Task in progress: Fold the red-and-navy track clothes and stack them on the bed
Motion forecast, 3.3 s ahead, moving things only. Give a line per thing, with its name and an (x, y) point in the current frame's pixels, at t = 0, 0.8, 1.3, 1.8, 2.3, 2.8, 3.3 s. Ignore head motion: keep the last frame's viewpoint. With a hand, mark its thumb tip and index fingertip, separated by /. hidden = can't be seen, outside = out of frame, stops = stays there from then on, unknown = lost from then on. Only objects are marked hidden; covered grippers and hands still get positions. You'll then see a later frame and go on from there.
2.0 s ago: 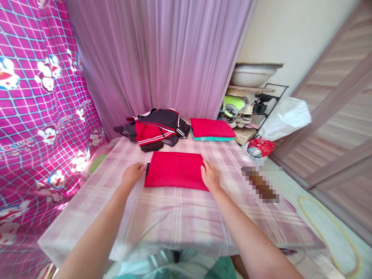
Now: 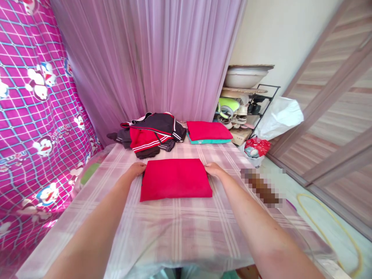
left hand: (151, 167)/(148, 171) (168, 164)/(168, 158) (168, 171)/(166, 163) (163, 173)/(161, 164) stops
right hand: (198, 171)/(200, 173) (181, 158)/(179, 151) (185, 168)/(188, 162) (197, 175)/(195, 167) (215, 182)/(212, 181) (214, 186)/(212, 187) (207, 189)/(206, 181)

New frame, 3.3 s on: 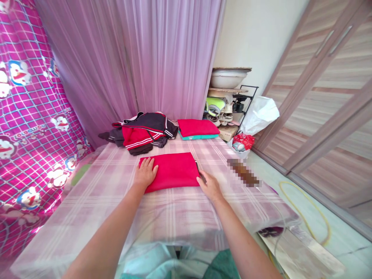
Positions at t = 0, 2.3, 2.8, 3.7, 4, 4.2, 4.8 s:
left hand: (156, 166)/(154, 159) (141, 178)/(137, 171) (141, 176)/(134, 170) (150, 164)/(150, 155) (167, 168)/(167, 162) (164, 170)/(165, 162) (152, 174)/(154, 168)

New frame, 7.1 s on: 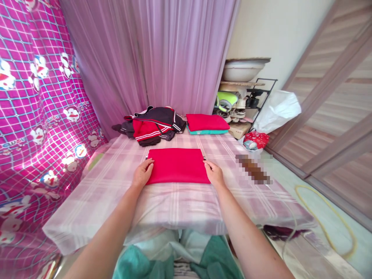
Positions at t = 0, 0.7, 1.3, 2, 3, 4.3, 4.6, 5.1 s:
folded red-and-navy track garment: (177, 166) (177, 165) (176, 164) (176, 165) (176, 165) (182, 149) (182, 154) (182, 156)
left hand: (152, 163)/(155, 161) (152, 163)/(155, 161) (152, 163)/(155, 161) (152, 163)/(155, 161) (148, 164)/(144, 164) (155, 148)/(156, 143) (157, 147)/(157, 143) (175, 148)/(173, 144)
right hand: (205, 163)/(201, 161) (206, 163)/(201, 161) (207, 162)/(205, 165) (203, 163)/(201, 165) (203, 164)/(203, 169) (206, 149)/(205, 148) (209, 149)/(208, 148) (184, 145)/(184, 143)

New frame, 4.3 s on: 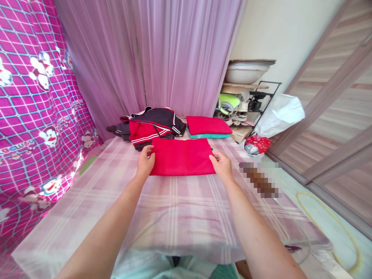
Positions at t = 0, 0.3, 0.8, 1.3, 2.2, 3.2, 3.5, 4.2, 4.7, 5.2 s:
left hand: (153, 155)/(154, 149) (154, 153)/(154, 149) (174, 154)/(173, 149) stops
right hand: (208, 157)/(207, 156) (211, 157)/(210, 155) (184, 152)/(184, 149) stops

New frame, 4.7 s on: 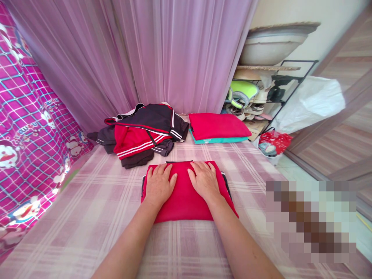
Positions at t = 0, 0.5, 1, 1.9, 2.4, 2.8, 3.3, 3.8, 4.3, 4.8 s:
right hand: (190, 169)/(189, 163) (191, 169)/(190, 162) (191, 168)/(190, 163) (191, 168)/(190, 163) (191, 168)/(190, 163) (191, 168)/(190, 163) (191, 168)/(190, 163) (191, 168)/(190, 163) (204, 165)/(201, 162) (213, 160)/(210, 158)

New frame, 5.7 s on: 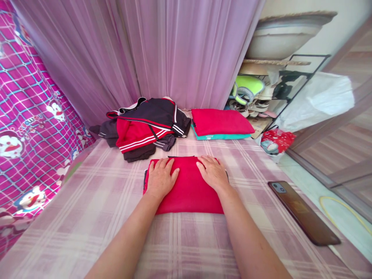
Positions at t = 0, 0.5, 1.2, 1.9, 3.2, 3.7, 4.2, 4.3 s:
left hand: (177, 168)/(174, 159) (177, 169)/(173, 159) (178, 169)/(173, 159) (177, 168)/(173, 159) (173, 170)/(175, 162) (144, 182)/(144, 183) (150, 186)/(147, 180) (150, 186)/(147, 180)
right hand: (198, 162)/(196, 159) (199, 163)/(199, 159) (199, 163)/(198, 158) (199, 163)/(198, 159) (234, 172)/(225, 170) (226, 179)/(226, 190) (226, 193)/(227, 199) (226, 192)/(226, 198)

